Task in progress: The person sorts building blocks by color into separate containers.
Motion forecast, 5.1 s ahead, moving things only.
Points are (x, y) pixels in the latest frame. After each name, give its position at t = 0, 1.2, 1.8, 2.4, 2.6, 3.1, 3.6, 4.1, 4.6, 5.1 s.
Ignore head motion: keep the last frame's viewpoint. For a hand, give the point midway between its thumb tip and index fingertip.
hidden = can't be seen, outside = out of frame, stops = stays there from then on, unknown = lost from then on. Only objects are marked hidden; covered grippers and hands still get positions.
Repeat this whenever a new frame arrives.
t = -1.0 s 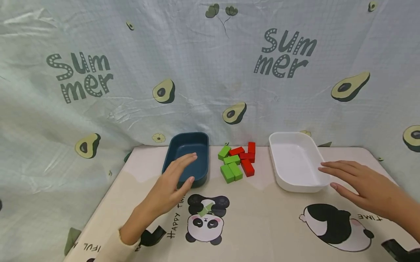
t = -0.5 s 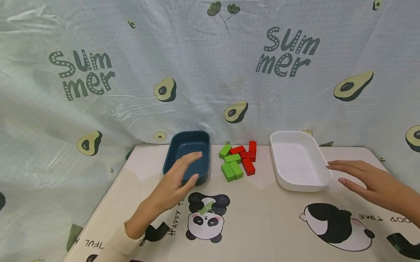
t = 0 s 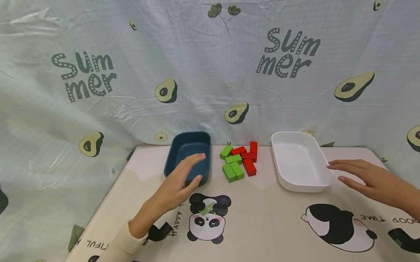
left hand: (201, 167) (203, 166) (208, 165) (216, 167) (219, 169) (222, 171) (225, 172) stops

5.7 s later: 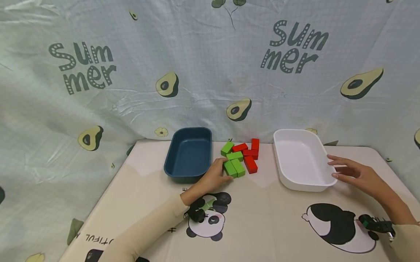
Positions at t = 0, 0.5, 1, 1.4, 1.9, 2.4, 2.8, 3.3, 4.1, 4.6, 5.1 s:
green rectangular block: (230, 170) (232, 174) (234, 179) (234, 179) (234, 179) (234, 179) (237, 178) (238, 177) (245, 176) (250, 175) (252, 170)
left hand: (228, 168) (230, 174) (232, 178) (233, 179) (232, 178) (232, 178) (234, 178) (235, 176) (242, 176) (247, 175) (249, 170)

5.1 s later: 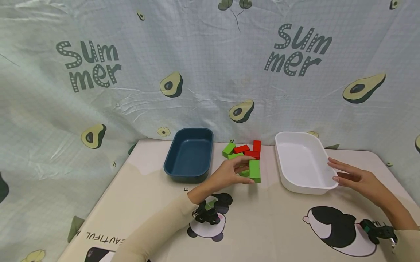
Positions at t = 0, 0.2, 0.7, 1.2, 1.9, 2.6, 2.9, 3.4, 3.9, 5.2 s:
green rectangular block: (255, 171) (257, 170) (258, 160) (258, 158) (264, 158) (269, 155) (271, 154) (274, 155) (280, 158) (297, 148)
left hand: (252, 171) (253, 169) (253, 160) (254, 158) (259, 157) (265, 155) (267, 155) (271, 155) (277, 157) (295, 149)

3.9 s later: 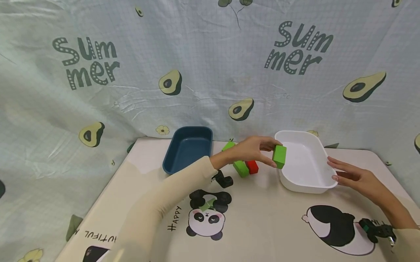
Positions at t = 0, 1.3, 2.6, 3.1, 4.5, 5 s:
green rectangular block: (280, 156) (297, 147) (304, 148) (305, 152) (305, 167) (305, 167)
left hand: (276, 156) (294, 148) (301, 148) (302, 151) (302, 154) (294, 150)

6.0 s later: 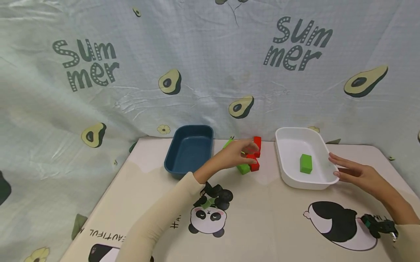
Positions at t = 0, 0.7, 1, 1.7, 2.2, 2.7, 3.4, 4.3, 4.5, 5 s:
left hand: (254, 157) (243, 164) (242, 165) (240, 165) (241, 164) (240, 164) (246, 172) (247, 172) (247, 171) (246, 167)

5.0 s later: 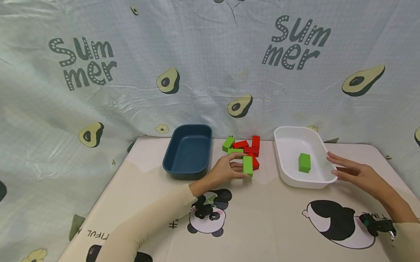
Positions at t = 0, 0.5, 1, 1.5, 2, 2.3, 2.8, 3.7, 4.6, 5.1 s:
green rectangular block: (248, 166) (254, 165) (258, 162) (260, 161) (260, 160) (262, 160) (262, 159) (264, 156) (272, 154) (275, 154)
left hand: (245, 166) (249, 165) (254, 162) (256, 161) (256, 160) (257, 159) (258, 159) (261, 156) (269, 155) (272, 155)

